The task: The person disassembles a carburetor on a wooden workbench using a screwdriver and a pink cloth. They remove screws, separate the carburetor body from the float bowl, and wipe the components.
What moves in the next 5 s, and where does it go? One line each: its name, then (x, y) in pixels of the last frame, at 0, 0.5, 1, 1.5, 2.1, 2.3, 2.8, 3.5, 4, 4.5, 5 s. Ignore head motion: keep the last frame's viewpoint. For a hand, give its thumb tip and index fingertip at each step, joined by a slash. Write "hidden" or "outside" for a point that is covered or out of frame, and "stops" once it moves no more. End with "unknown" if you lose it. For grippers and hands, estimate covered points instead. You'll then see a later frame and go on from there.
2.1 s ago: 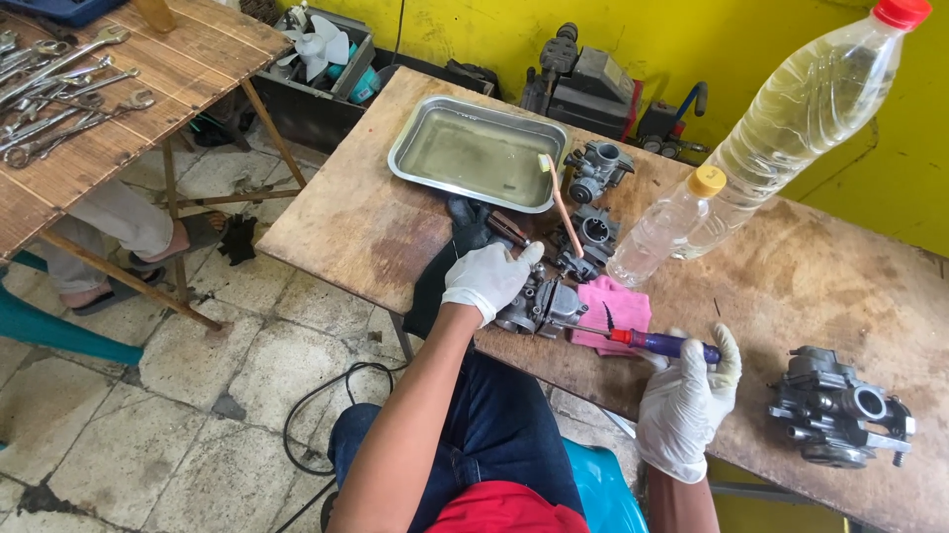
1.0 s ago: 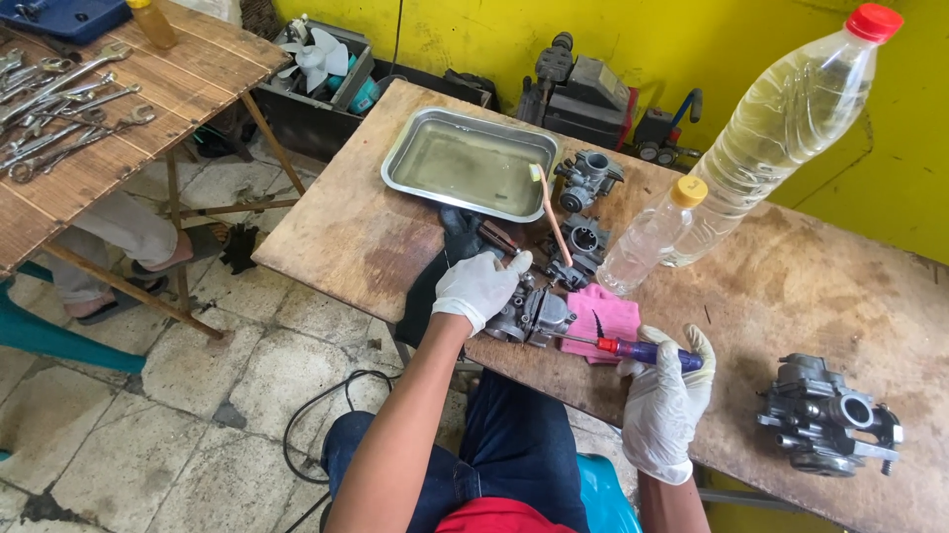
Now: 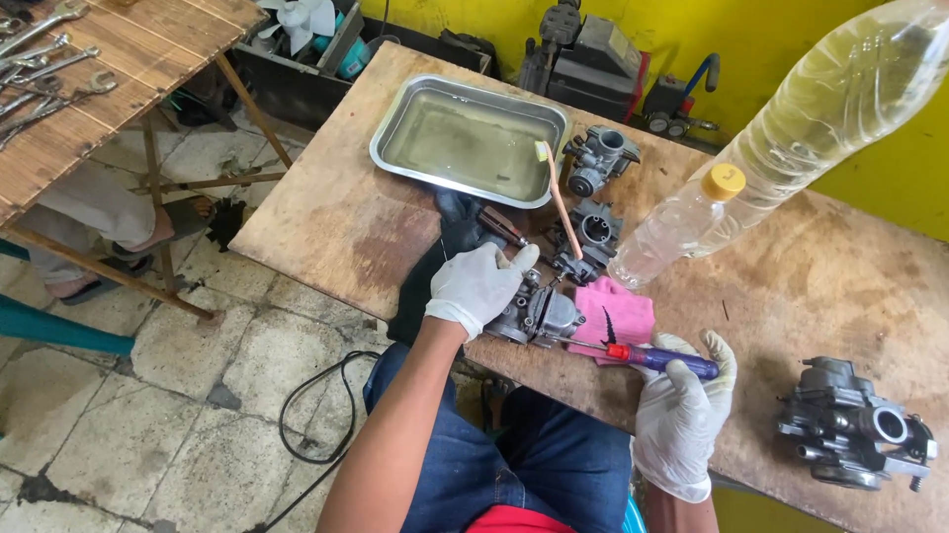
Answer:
screwdriver with purple and red handle: (635, 354) (644, 353) (645, 352) (645, 344) (646, 314) (648, 323) stops
left hand: (532, 245)/(505, 281) (532, 246)/(507, 277) (533, 245)/(507, 283) (536, 250)/(503, 272) (520, 236)/(494, 261) (508, 236)/(490, 257) stops
right hand: (673, 363)/(709, 340) (688, 348)/(718, 339) (680, 360)/(718, 344) (668, 344)/(732, 337) (669, 306)/(725, 303) (680, 309)/(737, 313) (688, 325)/(729, 319) (690, 327)/(735, 323) (685, 334)/(731, 315) (703, 330)/(736, 318) (696, 329)/(732, 313)

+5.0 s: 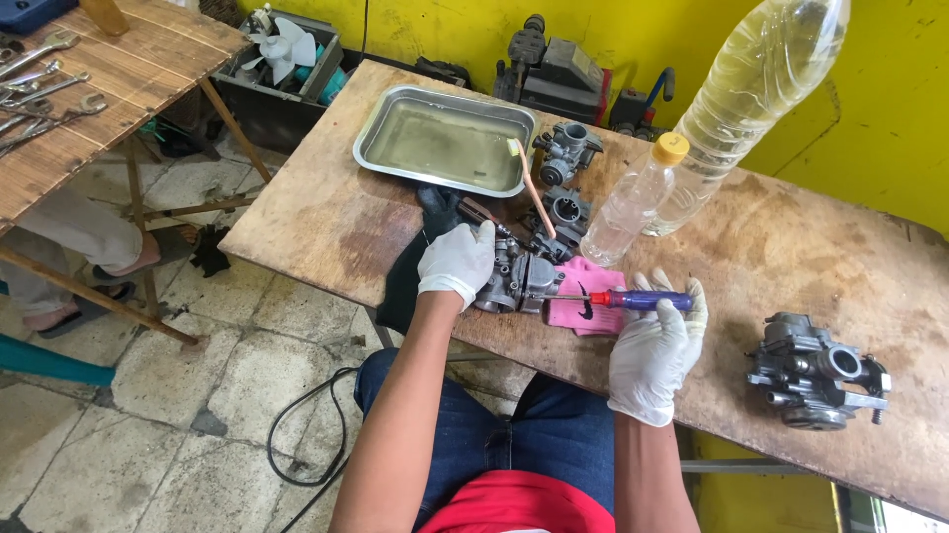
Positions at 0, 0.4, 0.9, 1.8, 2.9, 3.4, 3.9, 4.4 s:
right hand: (662, 294)/(693, 279) (659, 285)/(690, 277) (657, 283)/(690, 278) (655, 293)/(690, 280) (649, 300)/(683, 284) (677, 301)/(712, 300) (626, 286)/(671, 272) (550, 300)/(555, 293)

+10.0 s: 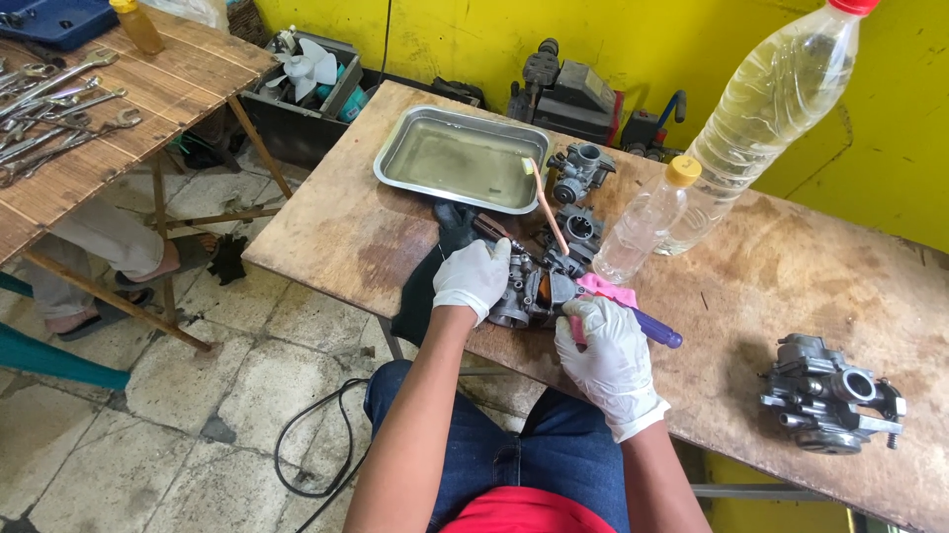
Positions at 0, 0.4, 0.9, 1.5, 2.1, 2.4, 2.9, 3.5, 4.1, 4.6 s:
small metal screw: hidden hidden hidden hidden (574, 318) (577, 318) (577, 307) (529, 246) (482, 187) (482, 187)
right hand: (561, 326)/(563, 313) (566, 329)/(569, 317) (560, 325)/(565, 310) (564, 327)/(564, 312) (568, 327)/(571, 317) (569, 328)/(572, 323) (585, 313)/(582, 305) (540, 208)/(532, 174) (552, 331)/(562, 272) (560, 333)/(568, 283)

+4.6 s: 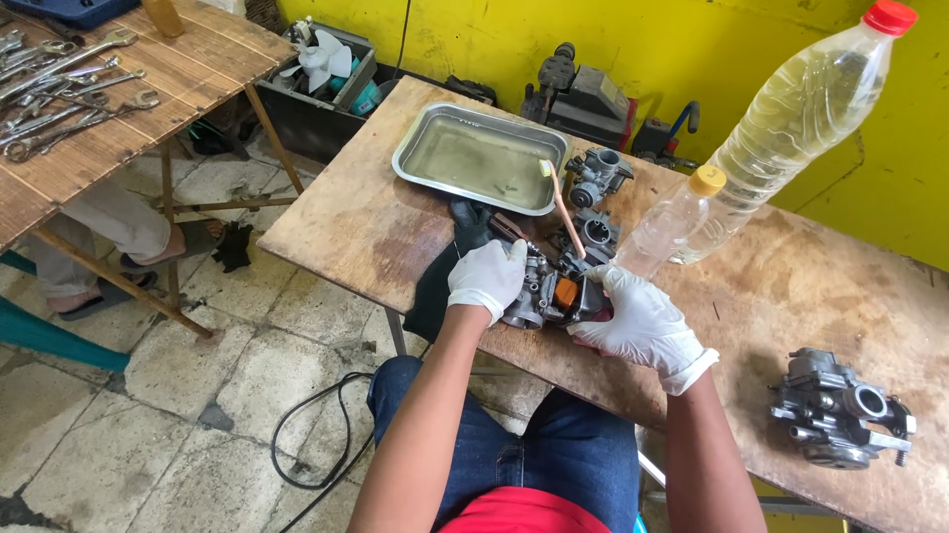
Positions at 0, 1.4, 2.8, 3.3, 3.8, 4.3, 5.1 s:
left hand: (524, 240)/(502, 262) (505, 237)/(506, 260) (507, 238)/(506, 262) (508, 238)/(507, 261) (507, 240)/(504, 261) (510, 241)/(503, 261) (530, 243)/(512, 265)
right hand: (571, 336)/(581, 287) (577, 349)/(590, 289) (577, 324)/(598, 280) (583, 327)/(603, 272) (585, 334)/(609, 278) (578, 336)/(609, 283) (569, 337)/(597, 284)

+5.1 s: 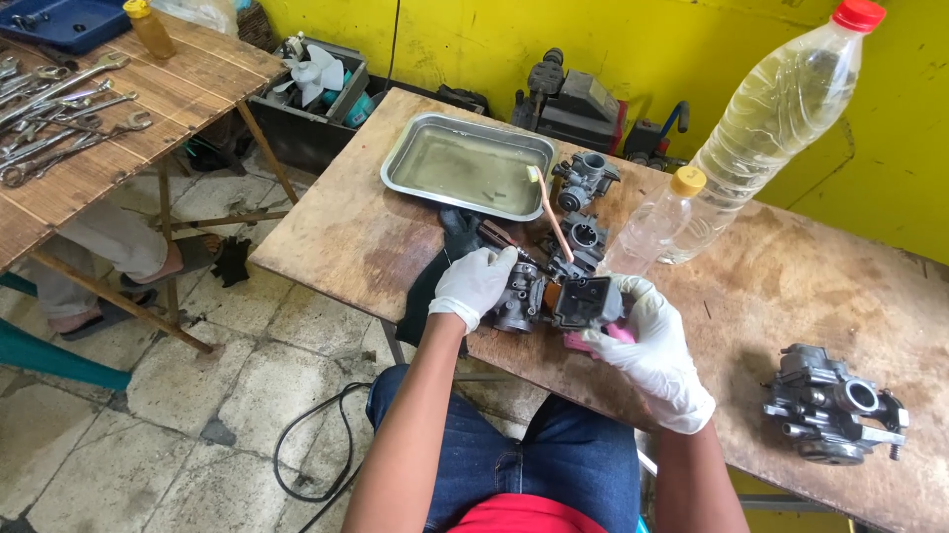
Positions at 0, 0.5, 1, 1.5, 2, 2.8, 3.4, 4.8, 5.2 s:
grey metal float bowl: (587, 302) (587, 320) (594, 320) (596, 314) (614, 296) (598, 299) (563, 291) (546, 295) (545, 293)
left hand: (518, 248)/(502, 271) (523, 248)/(505, 271) (529, 249)/(512, 261) (529, 253)/(498, 251) (509, 235)/(480, 240) (509, 279)/(485, 255) (502, 291)/(499, 280) stops
right hand: (559, 341)/(586, 287) (555, 354)/(585, 294) (567, 352)/(596, 292) (566, 351)/(598, 289) (594, 331)/(629, 274) (579, 325)/(605, 284) (553, 322)/(567, 272) (543, 325)/(552, 267) (537, 320)/(549, 266)

